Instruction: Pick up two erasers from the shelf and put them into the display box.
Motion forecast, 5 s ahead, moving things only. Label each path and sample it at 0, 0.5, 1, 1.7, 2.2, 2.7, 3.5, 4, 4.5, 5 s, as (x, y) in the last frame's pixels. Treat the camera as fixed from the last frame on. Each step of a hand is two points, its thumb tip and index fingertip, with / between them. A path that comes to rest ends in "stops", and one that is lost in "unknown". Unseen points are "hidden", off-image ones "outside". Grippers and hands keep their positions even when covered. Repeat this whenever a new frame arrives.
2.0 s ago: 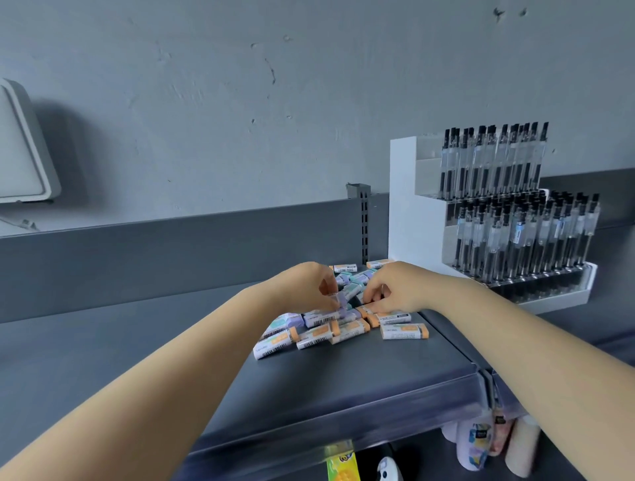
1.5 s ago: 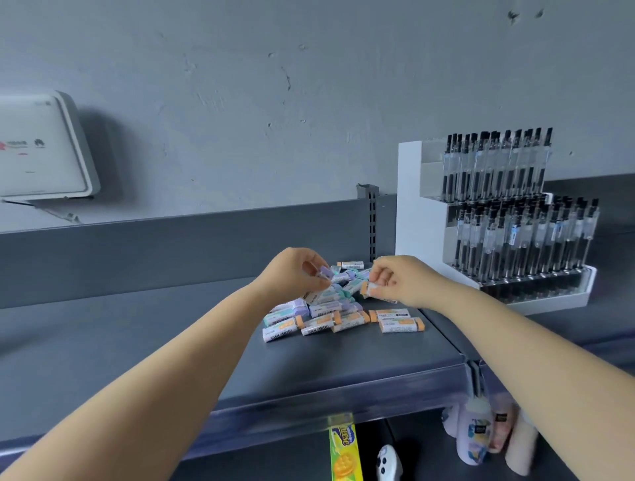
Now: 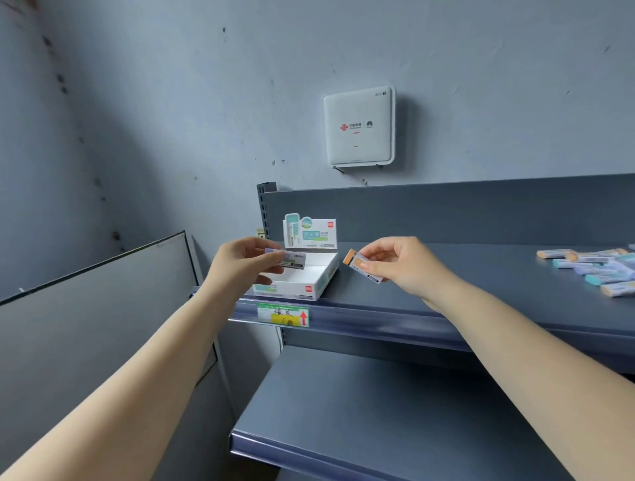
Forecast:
purple eraser in white sleeve: (289, 259) (273, 250) (293, 250) (301, 268) (304, 267) (292, 263) stops
orange eraser in white sleeve: (364, 266) (308, 244) (308, 247) (312, 257) (306, 259) (292, 266) (289, 268) (297, 269) stops
left hand: (284, 252)/(283, 253) (269, 247)/(267, 246) (289, 249)/(286, 246) (294, 258)/(298, 258) (295, 261)/(297, 260) (284, 254)/(283, 260) (284, 254)/(283, 261) (327, 232)/(329, 226) (506, 257)/(504, 243) outside
right hand: (358, 265)/(354, 260) (306, 246)/(307, 242) (309, 250)/(309, 246) (314, 261)/(313, 258) (311, 262)/(308, 258) (289, 268)/(293, 265) (294, 269)/(298, 264) (348, 234)/(355, 235) (542, 265)/(555, 266) outside

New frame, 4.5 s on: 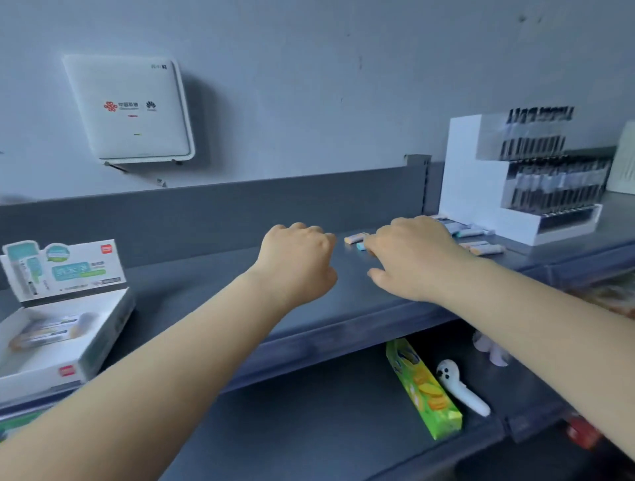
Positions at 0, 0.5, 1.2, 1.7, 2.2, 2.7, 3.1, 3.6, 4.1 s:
teal eraser in white sleeve: hidden hidden hidden (444, 224) (459, 209) (447, 226) (341, 270) (78, 381) outside
teal eraser in white sleeve: hidden hidden (474, 229) (460, 237) (475, 216) (470, 224) (388, 255) (219, 311) (69, 301)
left hand: (333, 254)/(327, 239) (432, 248)/(420, 240) (441, 222)/(436, 219) (443, 230)/(438, 227) (454, 209)/(447, 200) (421, 225)/(420, 224) (314, 282)/(312, 270) (55, 391)/(52, 370) outside
right hand: (363, 257)/(371, 254) (483, 249)/(483, 245) (479, 224)/(475, 221) (464, 231)/(465, 233) (473, 217)/(462, 211) (460, 218)/(465, 206) (380, 254)/(391, 248) (218, 309)/(235, 299) (79, 301)/(69, 291)

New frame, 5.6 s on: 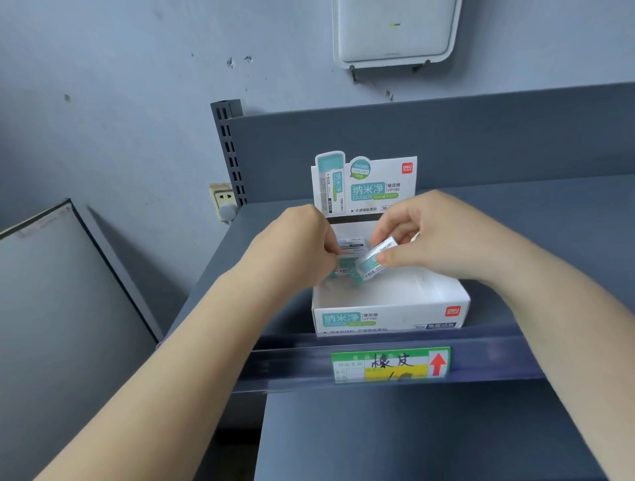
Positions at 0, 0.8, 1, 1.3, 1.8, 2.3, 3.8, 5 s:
teal eraser in white sleeve: (374, 260) (347, 277) (346, 280) (347, 283) (359, 278) stops
left hand: (330, 248)/(343, 252) (325, 237)/(325, 237) (324, 235)/(326, 236) (321, 237)/(325, 242) (535, 201)/(521, 180) outside outside outside
right hand: (371, 259)/(367, 252) (341, 273)/(340, 268) (339, 271)/(341, 271) (344, 264)/(349, 271) (579, 183)/(572, 173) outside outside outside

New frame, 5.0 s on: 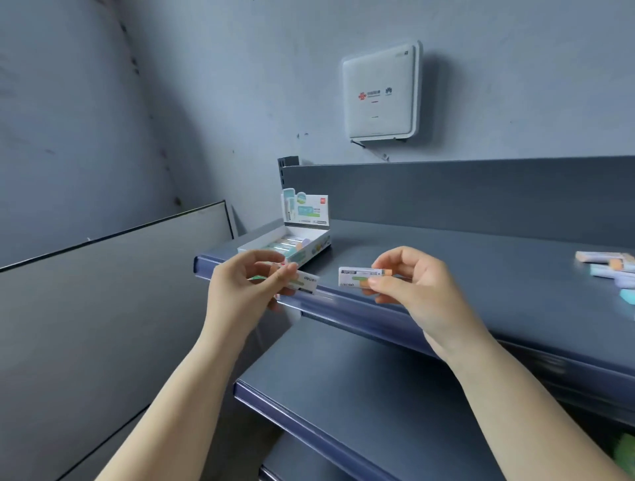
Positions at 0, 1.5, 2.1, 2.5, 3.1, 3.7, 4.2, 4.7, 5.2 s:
orange eraser in white sleeve: (296, 279) (266, 254) (268, 257) (268, 257) (271, 258) (266, 256) stops
orange eraser in white sleeve: (364, 277) (285, 236) (296, 234) (281, 253) (285, 257) stops
left hand: (295, 262)/(288, 262) (272, 249)/(264, 250) (273, 254)/(268, 249) (272, 257)/(270, 252) (270, 259)/(268, 255) (273, 239)/(267, 242) (314, 229)/(321, 225) (509, 290)/(520, 264) outside
right hand: (367, 279)/(371, 272) (281, 238)/(287, 233) (295, 234)/(289, 226) (273, 261)/(271, 249) (278, 263)/(277, 255) (273, 248)/(275, 243) (335, 227)/(339, 225) (524, 296)/(542, 287) outside

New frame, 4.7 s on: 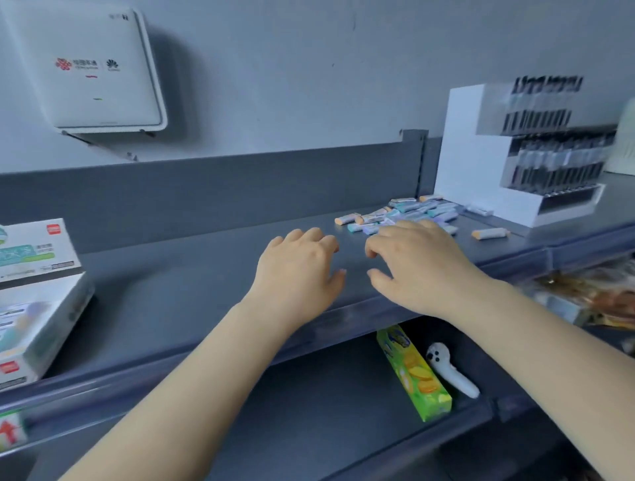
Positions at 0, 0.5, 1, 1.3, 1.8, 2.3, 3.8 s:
purple eraser in white sleeve: hidden hidden hidden (435, 219) (448, 215) (403, 253) outside
orange eraser in white sleeve: (490, 233) (490, 233) (490, 233) (496, 230) (507, 217) (456, 241) outside
left hand: (348, 259)/(341, 235) (422, 226)/(412, 215) (434, 217)/(431, 217) (442, 221)/(439, 215) (452, 210)/(453, 205) (388, 239)/(388, 231) outside
right hand: (361, 259)/(362, 248) (455, 227)/(452, 221) (476, 223)/(468, 220) (486, 236)/(480, 234) (490, 222)/(487, 218) (435, 239)/(439, 226) (5, 277)/(3, 269)

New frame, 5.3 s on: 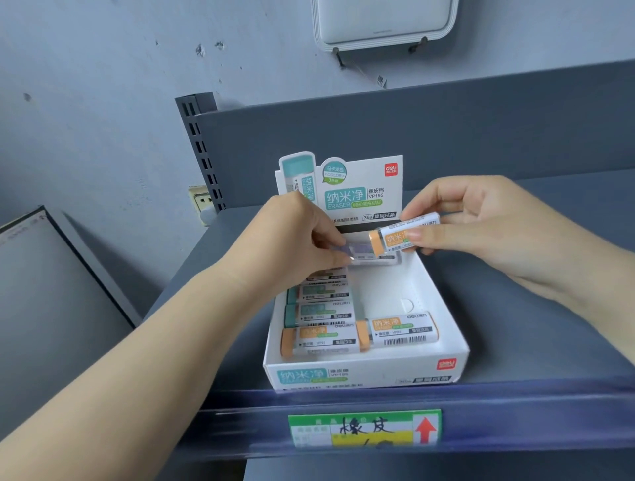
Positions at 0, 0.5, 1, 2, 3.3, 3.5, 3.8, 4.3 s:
orange eraser in white sleeve: (405, 234) (397, 240) (376, 261) (374, 272) hidden hidden hidden hidden
left hand: (348, 253)/(349, 242) (331, 240)/(339, 239) (314, 265)/(315, 267) (311, 260)/(317, 272) outside outside outside outside
right hand: (401, 237)/(399, 227) (393, 244)/(392, 232) (366, 263)/(370, 253) (369, 260)/(368, 263) outside outside outside outside

